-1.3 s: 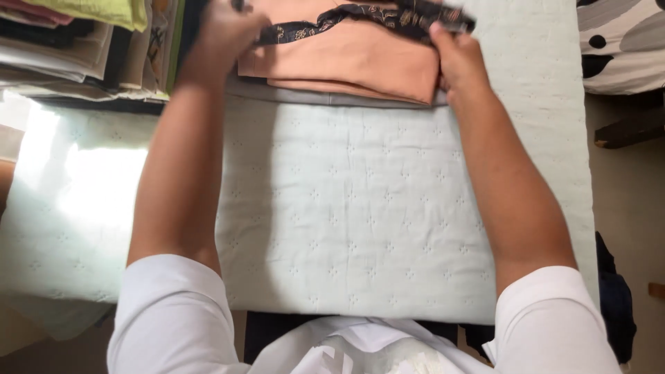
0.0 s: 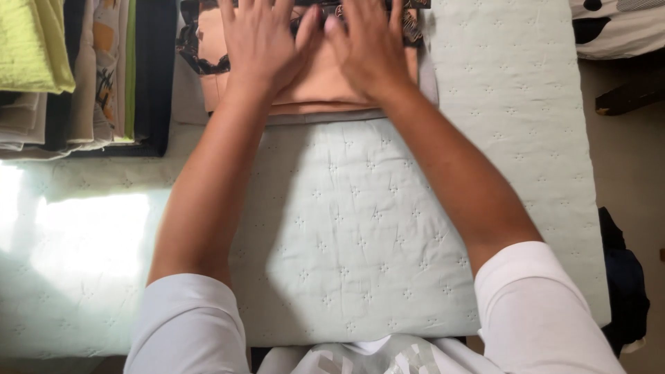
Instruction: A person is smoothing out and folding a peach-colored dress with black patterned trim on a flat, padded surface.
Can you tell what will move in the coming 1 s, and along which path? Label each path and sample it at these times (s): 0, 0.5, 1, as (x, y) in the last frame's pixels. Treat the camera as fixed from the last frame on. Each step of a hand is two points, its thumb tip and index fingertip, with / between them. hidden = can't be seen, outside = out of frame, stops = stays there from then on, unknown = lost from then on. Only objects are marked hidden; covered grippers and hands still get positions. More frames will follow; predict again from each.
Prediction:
left hand: (317, 22)/outside (306, 28)/outside (358, 74)/(345, 22)
right hand: (325, 33)/outside (366, 23)/outside (355, 52)/(374, 6)

